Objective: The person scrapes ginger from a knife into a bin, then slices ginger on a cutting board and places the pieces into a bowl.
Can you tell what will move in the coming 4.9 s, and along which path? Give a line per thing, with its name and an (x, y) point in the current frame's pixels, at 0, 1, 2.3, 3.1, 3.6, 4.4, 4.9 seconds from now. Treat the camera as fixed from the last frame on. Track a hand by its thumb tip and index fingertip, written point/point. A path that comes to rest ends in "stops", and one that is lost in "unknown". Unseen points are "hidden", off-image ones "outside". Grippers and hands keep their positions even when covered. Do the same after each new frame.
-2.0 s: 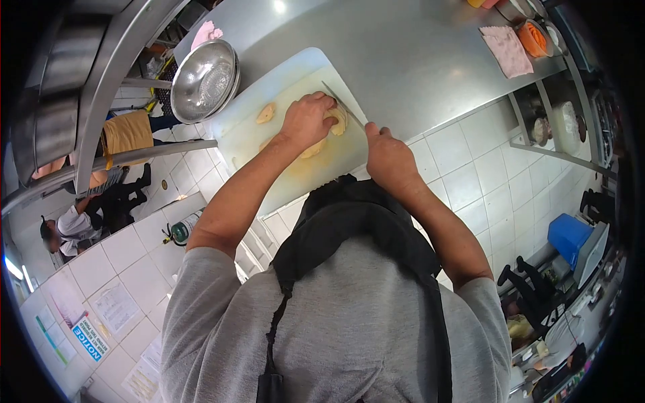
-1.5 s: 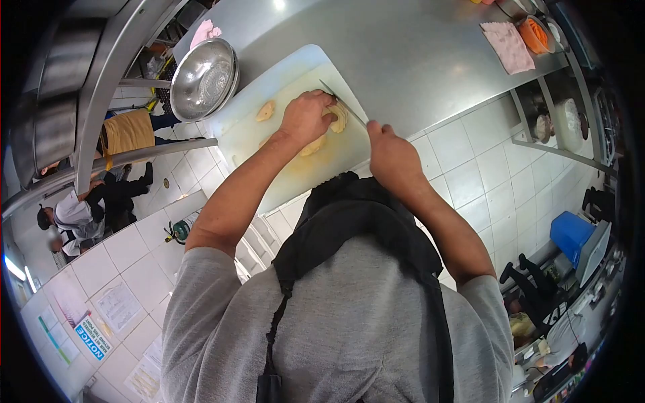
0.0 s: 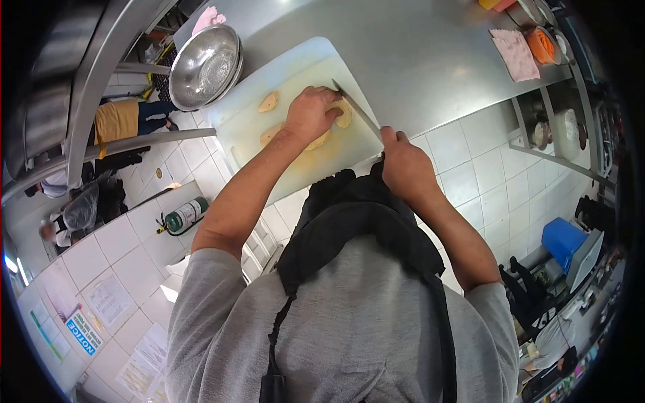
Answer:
steel cleaver: (363, 116) (359, 114) (359, 115) (350, 107) stops
right hand: (389, 152)/(389, 140) (384, 150)/(384, 139) (388, 154)/(386, 143) (378, 142)/(379, 131) stops

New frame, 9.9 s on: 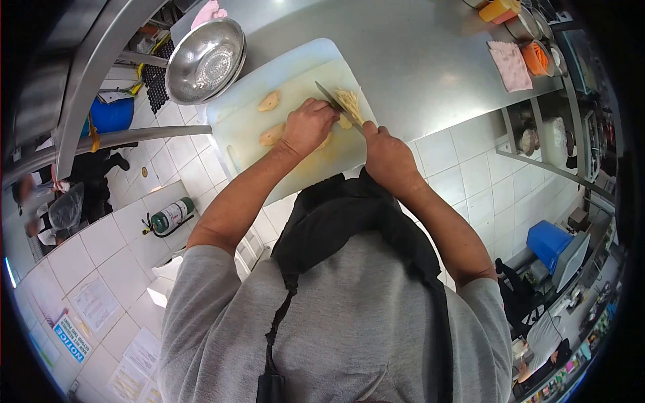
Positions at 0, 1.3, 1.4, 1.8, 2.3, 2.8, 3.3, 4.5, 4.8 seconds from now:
right hand: (376, 147)/(374, 136) (381, 158)/(380, 147) (378, 152)/(376, 141) (381, 154)/(378, 143) (381, 156)/(377, 142) (381, 157)/(376, 143) (379, 151)/(373, 137) stops

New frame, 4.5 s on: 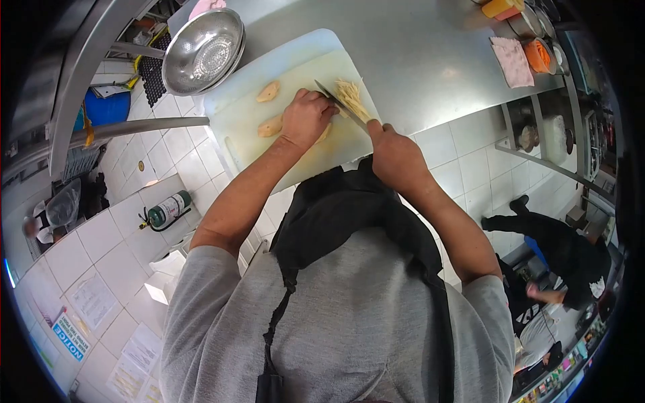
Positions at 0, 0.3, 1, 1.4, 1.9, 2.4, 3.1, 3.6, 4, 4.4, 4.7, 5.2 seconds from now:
steel cleaver: (348, 111) (347, 111) (346, 113) (343, 109) (345, 112) (341, 108) (343, 112) (355, 132) (383, 137) (395, 142) (392, 142) (382, 144)
left hand: (335, 111)/(330, 108) (331, 110)/(331, 108) (330, 111)/(328, 109) (329, 110)/(330, 108) (326, 110)/(328, 108) (325, 110)/(329, 108) (322, 111)/(326, 110) (290, 125)/(294, 89) (350, 158)/(378, 118) (336, 137)/(337, 92) (352, 123)/(354, 94) (348, 94)/(350, 94)
right hand: (383, 147)/(378, 133) (381, 146)/(376, 130) (380, 150)/(377, 136) (377, 144)/(373, 128) (377, 145)/(374, 133) (377, 143)/(372, 129) (371, 146)/(371, 134) (392, 170)/(392, 158) (390, 166)/(391, 155) (419, 180)/(423, 173) (414, 178)/(415, 173) (415, 183)/(414, 178)

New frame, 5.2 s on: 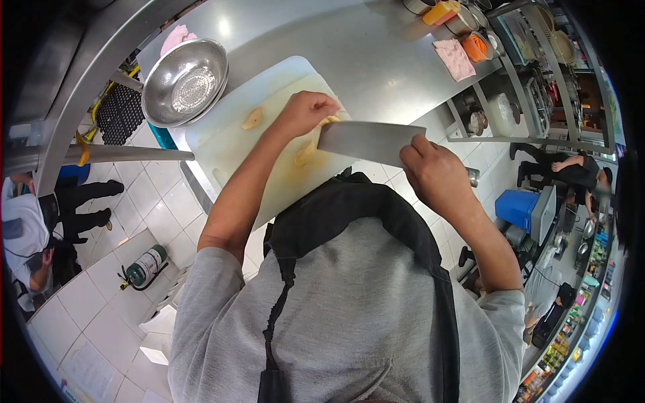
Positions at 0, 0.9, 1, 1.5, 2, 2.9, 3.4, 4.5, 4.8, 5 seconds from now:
steel cleaver: (378, 143) (375, 98) (379, 82) stops
small steel bowl: hidden hidden hidden hidden hidden hidden hidden (377, 87) (351, 81) (351, 81)
left hand: (335, 109)/(335, 110) (339, 112)/(335, 101) (337, 113)/(332, 105) (373, 97)/(372, 82) (426, 98)/(418, 93) (445, 188)/(440, 191) (442, 226)/(436, 228) (358, 256)/(355, 255) (359, 267)/(357, 267) (360, 240)/(352, 239)
right hand: (415, 166)/(414, 161) (402, 115)/(404, 111) (400, 105)/(401, 102) (408, 106)/(404, 99) (464, 114)/(462, 114) (451, 64)/(451, 58) (474, 68)/(466, 64) (420, 104)/(416, 103) (395, 96)/(389, 84) (400, 111)/(392, 87)

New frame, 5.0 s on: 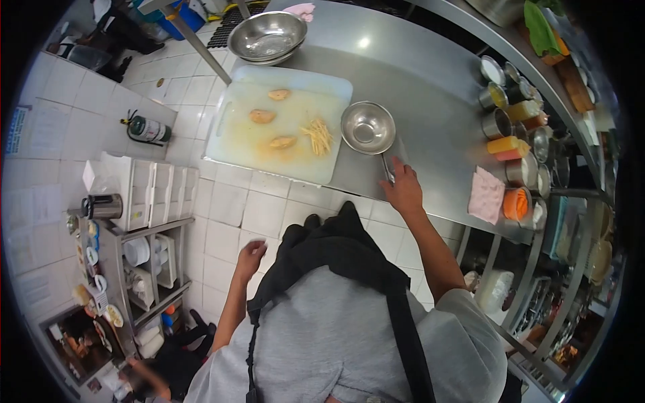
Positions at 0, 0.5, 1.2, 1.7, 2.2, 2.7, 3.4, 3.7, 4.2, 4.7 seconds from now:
steel cleaver: (384, 161) (469, 151) (472, 137) (454, 132) (481, 166) (493, 179) (486, 179) stops
bunch of cut ginger: (317, 136) (321, 130) (317, 133) (338, 112) (382, 130) (376, 133) (380, 132) stops
left hand: (265, 245)/(263, 242) (335, 137)/(308, 122) (319, 134)/(318, 119) (348, 118)/(348, 103) (373, 124)/(381, 117) (374, 125)/(377, 119) (378, 121)/(376, 114) (384, 112)/(377, 111) (375, 131)/(376, 125) (372, 105)/(374, 101)
right hand: (385, 182)/(394, 157) (428, 204)/(432, 187) (429, 198)/(433, 187) (425, 203)/(429, 192) (433, 220)/(437, 210) (437, 225)/(441, 216) stops

